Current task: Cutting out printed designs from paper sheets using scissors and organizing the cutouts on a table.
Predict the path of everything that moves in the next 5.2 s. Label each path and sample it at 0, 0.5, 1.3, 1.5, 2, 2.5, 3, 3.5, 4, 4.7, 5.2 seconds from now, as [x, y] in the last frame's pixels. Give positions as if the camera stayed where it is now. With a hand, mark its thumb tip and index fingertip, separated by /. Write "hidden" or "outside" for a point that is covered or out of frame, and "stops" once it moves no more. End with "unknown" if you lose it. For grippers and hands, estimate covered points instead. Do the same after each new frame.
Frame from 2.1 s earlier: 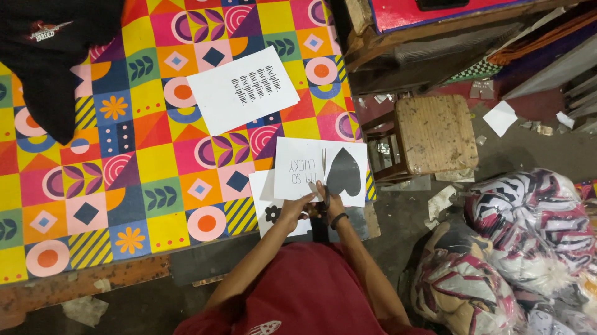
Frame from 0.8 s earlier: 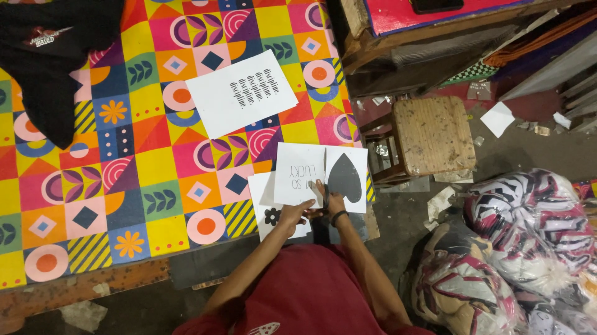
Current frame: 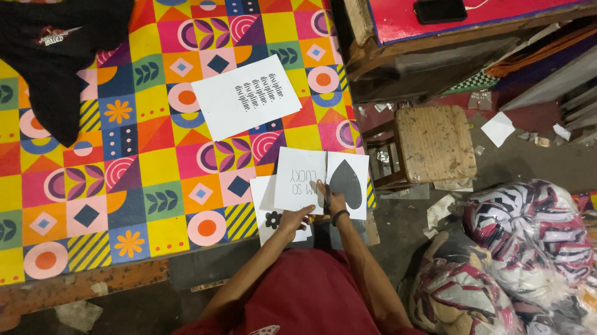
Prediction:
scissors: [326, 189] [324, 188] [373, 179] [368, 182] [321, 185] [322, 187] [317, 188] [315, 186] [320, 188] [343, 189] [335, 199]
"I'm so lucky" paper: [301, 180] [299, 179] [339, 185] [337, 188] [289, 202] [279, 209] stops
black heart paper: [347, 184] [346, 183] [364, 173] [363, 172] hidden hidden hidden hidden hidden hidden hidden
"discipline" paper sheet: [246, 98] [246, 98] [246, 98] [246, 98] [246, 98] [246, 98] [248, 98] [242, 104] [262, 126] [272, 193] [270, 197]
left hand: [316, 206]/[312, 210] [315, 205]/[312, 209] [354, 211]/[352, 217] [353, 231]/[346, 238] [274, 205]/[267, 204] [246, 153]/[228, 143] [252, 127]/[243, 114] [249, 143]/[246, 136] [254, 155]/[255, 152] [253, 223]/[259, 223] [243, 230]/[247, 226]
right hand: [310, 179]/[319, 193] [314, 184]/[321, 196] [355, 184]/[368, 192] [354, 184]/[364, 190] [313, 191]/[317, 190] [313, 197]/[324, 202] [316, 199]/[320, 193] [308, 196]/[319, 196] [313, 197]/[323, 195] [324, 191]/[329, 195] [324, 204]/[330, 210]

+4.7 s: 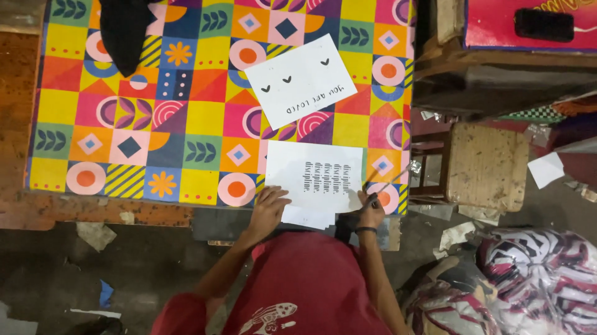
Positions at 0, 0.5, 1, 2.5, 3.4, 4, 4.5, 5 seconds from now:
scissors: [380, 192] [370, 200] [401, 220] [364, 212] [366, 204] [349, 192] [380, 191] [376, 192]
"I'm so lucky" paper: [306, 218] [306, 218] [306, 218] [349, 174] [320, 172] [312, 172] [276, 176] [246, 177]
"discipline" paper sheet: [314, 177] [311, 181] [368, 167] [309, 147] [309, 147] [308, 128] [264, 134] [236, 126]
left hand: [285, 200]/[290, 202] [271, 204]/[276, 201] [288, 218]/[271, 206] [331, 190]/[328, 187] [318, 194]/[311, 191] [320, 160]/[306, 138] [277, 183]/[256, 157] [263, 157]/[247, 133]
right hand: [359, 188]/[363, 194] [357, 201]/[361, 209] [391, 210]/[396, 218] [342, 218]/[351, 221] [359, 212]/[370, 209] [338, 201]/[349, 200] [373, 195]/[371, 204] [379, 199]/[375, 202]

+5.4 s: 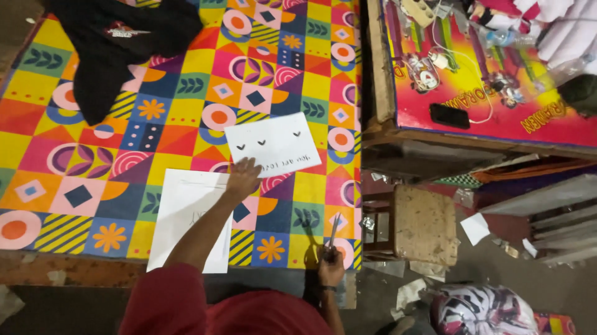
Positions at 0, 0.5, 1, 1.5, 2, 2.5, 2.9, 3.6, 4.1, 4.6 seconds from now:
scissors: [331, 243] [336, 240] [341, 226] [345, 238] [334, 249] [335, 247] [335, 248] [338, 248] stops
"You are loved" paper sheet: [273, 146] [292, 196] [297, 214] [299, 223] stops
left hand: [260, 178]/[262, 166] [312, 227]/[307, 226] [269, 233]/[259, 222] [268, 240]/[256, 228] [265, 230]/[258, 228] [262, 225]/[257, 226] [261, 220]/[255, 223] [266, 233]/[259, 229] stops
right hand: [323, 249]/[330, 247] [320, 239]/[326, 243] [321, 226]/[322, 225] [324, 240]/[329, 241] [317, 249]/[324, 255] stops

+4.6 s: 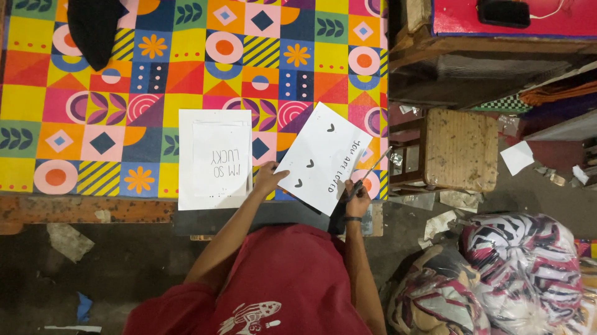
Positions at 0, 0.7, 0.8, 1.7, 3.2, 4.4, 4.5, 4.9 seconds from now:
scissors: [366, 178] [369, 192] [367, 192] [358, 232] [333, 199] [309, 180] stops
"You are loved" paper sheet: [323, 158] [304, 175] [301, 164] [316, 163] [310, 131] [308, 122] stops
left hand: [289, 170]/[283, 168] [276, 154]/[275, 142] [276, 138]/[277, 129] [310, 184]/[293, 155] [314, 174]/[316, 185] [305, 161]/[300, 165] stops
right hand: [344, 178]/[349, 186] [350, 190]/[352, 193] [353, 191]/[355, 196] [359, 244]/[359, 256] [334, 207]/[332, 222] [303, 186]/[304, 198] stops

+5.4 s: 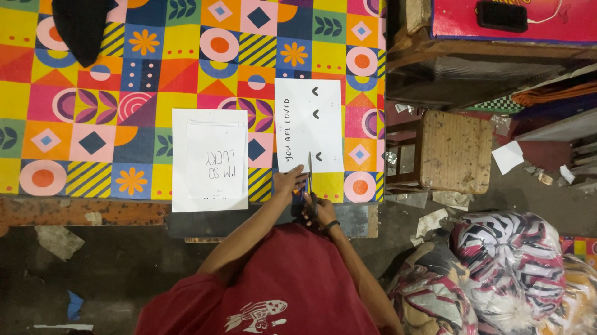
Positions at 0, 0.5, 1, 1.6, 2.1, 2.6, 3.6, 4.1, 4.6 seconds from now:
scissors: [310, 185] [311, 183] [311, 183] [313, 183] [314, 180] [314, 179] [316, 178] [318, 175] [319, 174]
"You are loved" paper sheet: [309, 126] [312, 130] [311, 131] [314, 135] [314, 139] [314, 140] [316, 145] stops
left hand: [304, 164]/[301, 167] [304, 169]/[300, 172] [307, 170]/[301, 173] [309, 172]/[302, 176] [308, 177]/[303, 179] [305, 180]/[301, 182] [305, 185]/[300, 190] [312, 189]/[305, 191] [312, 190]/[305, 191]
right hand: [303, 192]/[306, 206] [305, 185]/[306, 202] [304, 188]/[306, 203] [304, 185]/[307, 201] [305, 180]/[307, 196] [306, 179]/[308, 194] [309, 176]/[312, 188] stops

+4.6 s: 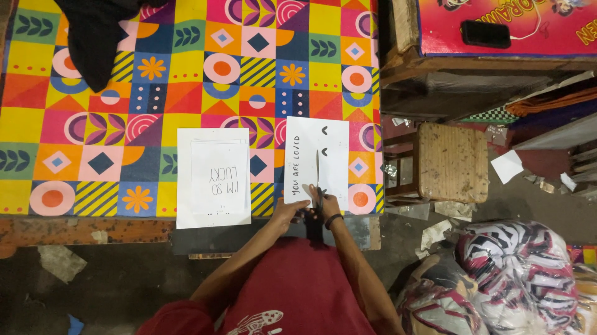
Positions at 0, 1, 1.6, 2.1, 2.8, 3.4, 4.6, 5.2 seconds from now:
scissors: [318, 186] [320, 183] [319, 176] [320, 177] [321, 176] [322, 174] [323, 166] [323, 162]
left hand: [312, 202]/[304, 203] [311, 206]/[306, 206] [313, 209]/[307, 208] [313, 208]/[307, 208] [315, 210]/[309, 210] stops
right hand: [308, 185]/[312, 198] [306, 182]/[311, 195] [307, 173]/[313, 187] [307, 173]/[313, 186] [309, 170]/[312, 186] [312, 165]/[317, 177] [312, 163]/[316, 179] [308, 157]/[317, 170]

